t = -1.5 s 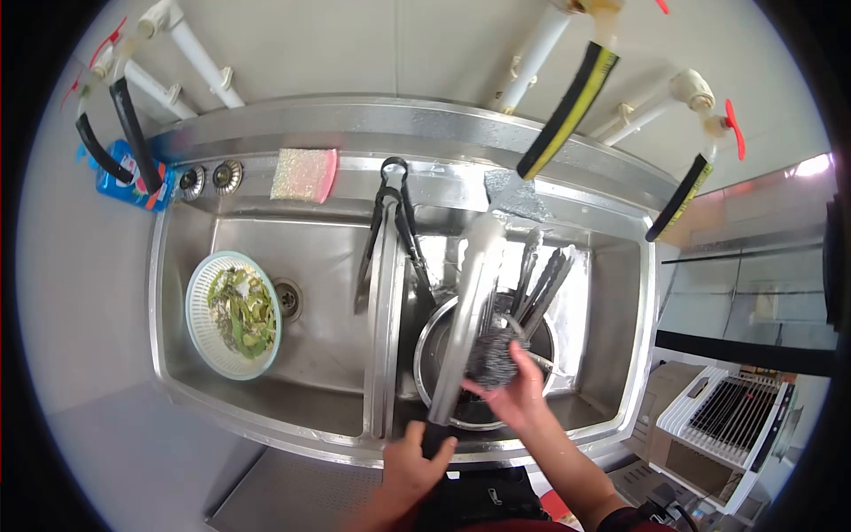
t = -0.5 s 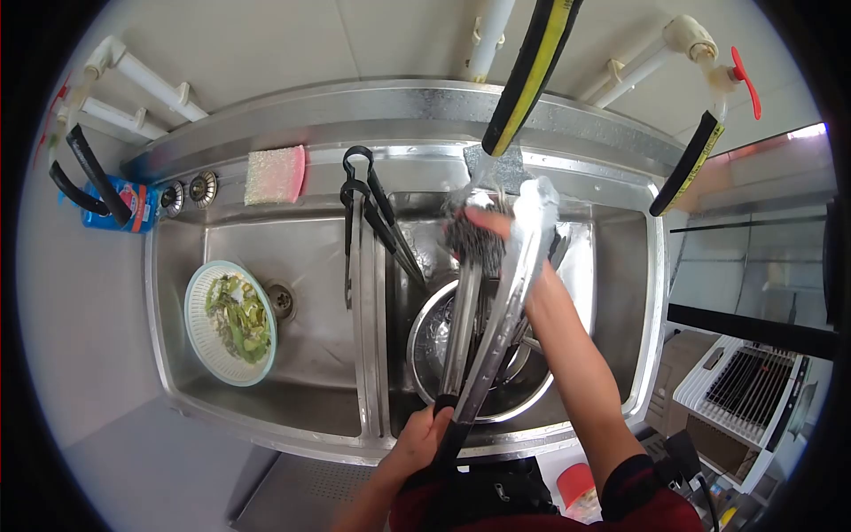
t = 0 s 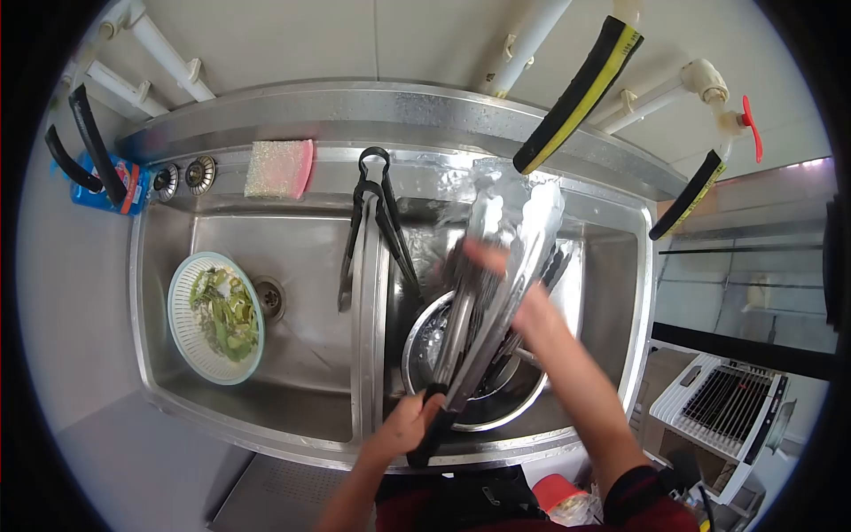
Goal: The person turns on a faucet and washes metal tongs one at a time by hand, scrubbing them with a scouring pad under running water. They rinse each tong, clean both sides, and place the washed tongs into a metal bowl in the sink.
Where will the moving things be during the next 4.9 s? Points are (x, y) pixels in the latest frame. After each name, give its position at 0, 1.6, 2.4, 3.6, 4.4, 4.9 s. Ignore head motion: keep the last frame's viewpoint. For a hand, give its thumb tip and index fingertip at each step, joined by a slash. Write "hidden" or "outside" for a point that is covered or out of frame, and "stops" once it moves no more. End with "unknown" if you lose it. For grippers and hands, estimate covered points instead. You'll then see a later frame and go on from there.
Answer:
steel wool scouring pad: (472, 266) hidden (446, 375) (446, 375) (446, 375) (447, 361)
metal tongs with black handle: (481, 315) (469, 422) (538, 369) (522, 297) (364, 244) (380, 258)
left hand: (442, 395)/(443, 406) (407, 435)/(421, 401) (652, 41)/(625, 71) (531, 206)/(520, 206) (363, 194)/(335, 192) (383, 243)/(352, 225)
right hand: (476, 233)/(464, 240) (501, 454)/(508, 433) (572, 411)/(582, 403) (546, 332)/(558, 328) (522, 405)/(531, 383) (446, 390)/(445, 368)

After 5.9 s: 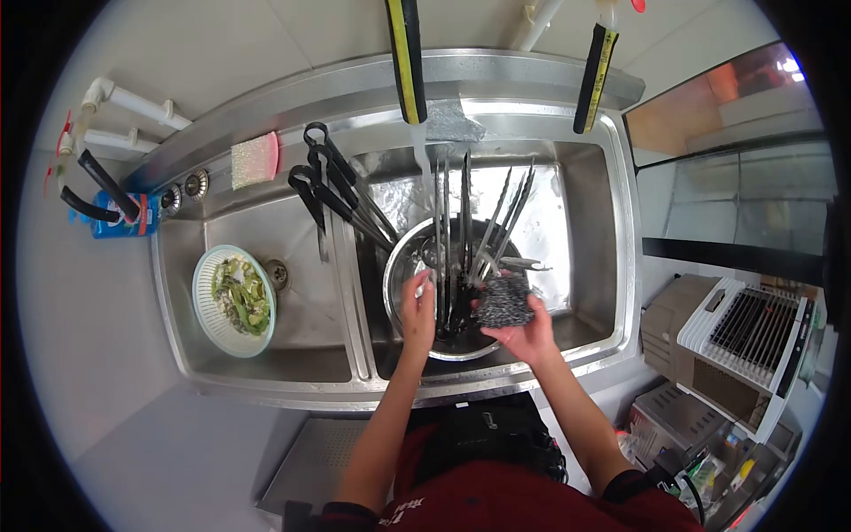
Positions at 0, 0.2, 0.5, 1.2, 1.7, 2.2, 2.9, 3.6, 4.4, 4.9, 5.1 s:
steel wool scouring pad: (504, 301) (526, 302) (525, 306) (428, 263) (420, 284) (420, 256) (424, 221) (413, 192) (431, 229) (436, 255) (424, 297)
metal tongs with black handle: (441, 246) (442, 247) (437, 248) (416, 246) (429, 241) (425, 245) (435, 263) (429, 261) (388, 282) (448, 269) (446, 263)
left hand: (434, 286)/(437, 274) (444, 286)/(439, 287) (430, 285)/(423, 291) (413, 298)/(421, 309) (426, 313)/(431, 320) (422, 323)/(427, 340) (430, 337)/(435, 353) (430, 325)/(437, 333) (410, 358)/(401, 358) (426, 341)/(431, 328) (421, 322)/(429, 327)
right hand: (534, 293)/(501, 274) (568, 284)/(532, 271) (551, 290)/(527, 275) (441, 256)/(440, 233) (413, 282)/(421, 255) (409, 221)/(411, 220) (428, 186)/(421, 193) (413, 182)/(411, 186) (455, 193)/(425, 201) (462, 233)/(436, 234) (422, 278)/(425, 262)

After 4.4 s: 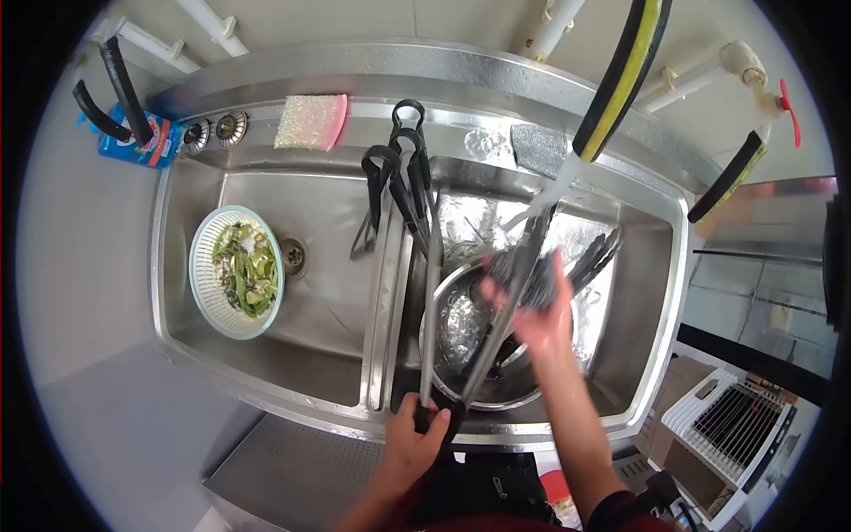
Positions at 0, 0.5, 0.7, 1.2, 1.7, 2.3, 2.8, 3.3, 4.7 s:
steel wool scouring pad: (523, 277) (515, 306) (484, 347) (502, 295) (490, 280) (508, 243) (472, 335) (472, 335) (457, 350)
metal tongs with black handle: (468, 332) (535, 333) (537, 329) (522, 323) (519, 314) (512, 326) (451, 406) (601, 263) (407, 222)
left hand: (453, 413)/(440, 409) (473, 396)/(480, 382) (477, 376)/(479, 381) (479, 384)/(479, 392) (474, 372)/(474, 382) (462, 401)/(455, 398) (407, 416)/(396, 418) (526, 155)/(546, 168) (396, 277)/(355, 241)
right hand: (561, 244)/(520, 240) (549, 289)/(518, 281) (495, 329)/(490, 306) (512, 252)/(497, 255) (518, 232)/(506, 233) (510, 229)/(509, 219) (541, 377)/(543, 336) (635, 323)/(648, 325) (469, 357)/(461, 323)

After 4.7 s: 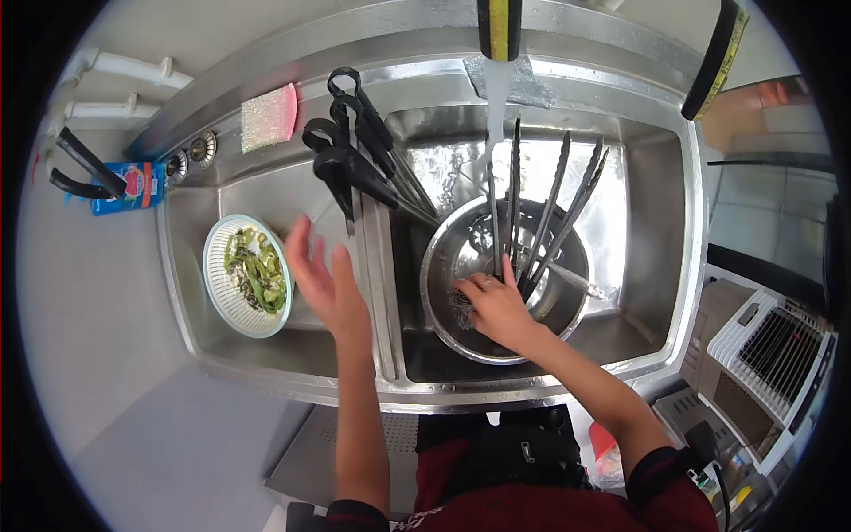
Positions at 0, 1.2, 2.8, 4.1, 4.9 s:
steel wool scouring pad: (464, 306) (577, 297) (501, 217) (473, 188) (483, 226)
metal tongs with black handle: (504, 213) (504, 213) (518, 272) (523, 268) (495, 280)
left hand: (358, 245)/(310, 221) (483, 278)/(472, 264) (499, 353)/(501, 359) (480, 366)/(484, 368) (492, 356)/(499, 366)
right hand: (477, 312)/(459, 277) (593, 291)/(579, 279) (499, 188)/(490, 192) (498, 160)/(480, 162) (485, 178)/(474, 188)

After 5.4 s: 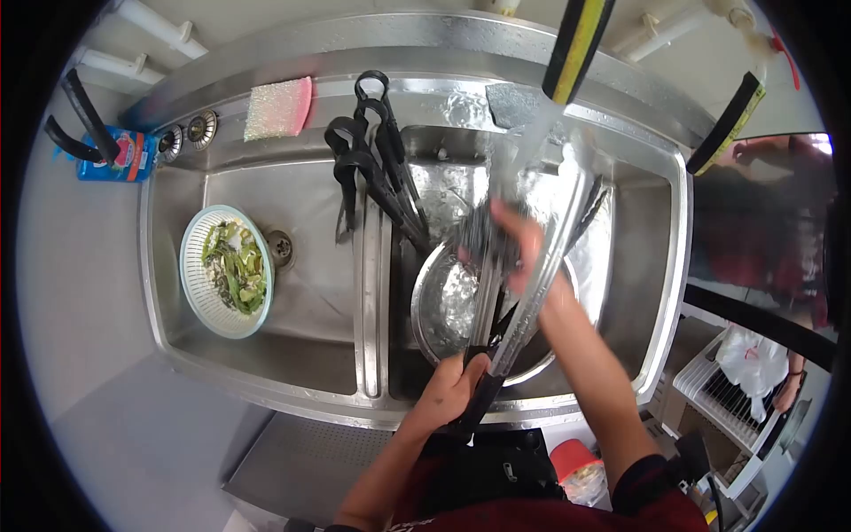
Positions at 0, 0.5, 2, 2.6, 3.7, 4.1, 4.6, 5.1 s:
steel wool scouring pad: (488, 237) (511, 175) (477, 310) (495, 222) (497, 218) (481, 207) (499, 189) (457, 309)
metal tongs with black handle: (512, 293) (497, 309) (518, 283) (512, 294) (520, 303) (507, 299) (528, 309) (495, 277)
left hand: (482, 355)/(488, 365) (453, 399)/(458, 409) (473, 355)/(481, 362) (477, 367)/(475, 377) (482, 385)/(479, 398) (477, 379)/(474, 395) (487, 386)/(486, 402) (471, 349)/(471, 360)
right hand: (497, 211)/(479, 216) (514, 180)/(507, 162) (472, 299)/(468, 273) (485, 196)/(470, 207) (489, 209)/(484, 208) (485, 177)/(472, 187) (510, 166)/(499, 167) (460, 282)/(459, 277)

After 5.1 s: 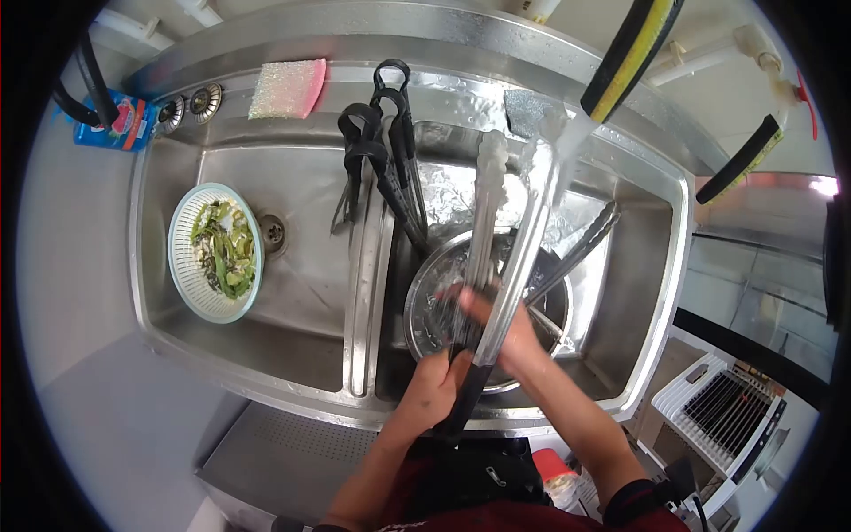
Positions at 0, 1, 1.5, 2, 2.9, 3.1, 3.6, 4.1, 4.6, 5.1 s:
steel wool scouring pad: (459, 317) (454, 283) (451, 290) stops
metal tongs with black handle: (497, 286) (495, 269) (578, 284) (613, 212) (331, 291) (369, 219) (373, 222) (377, 225) stops
metal tongs with black handle: (569, 263) (569, 263) (569, 263) (569, 263) hidden hidden hidden hidden (523, 286) (523, 287)
left hand: (467, 357)/(465, 368) (465, 374)/(435, 372) (498, 223)/(534, 218) (523, 109)/(557, 128) (393, 232)/(354, 207) (408, 224)/(361, 202) (451, 289)/(414, 268) (487, 332)/(475, 322) (484, 334)/(474, 317) (468, 315)/(459, 284)
right hand: (464, 289)/(461, 283) (472, 346)/(467, 320) (604, 317)/(639, 308) (621, 236)/(639, 242) (410, 247)/(405, 220) (425, 228)/(425, 202) (495, 337)/(496, 307) (488, 329)/(485, 310) (523, 357)/(527, 345) (499, 338)/(512, 322)

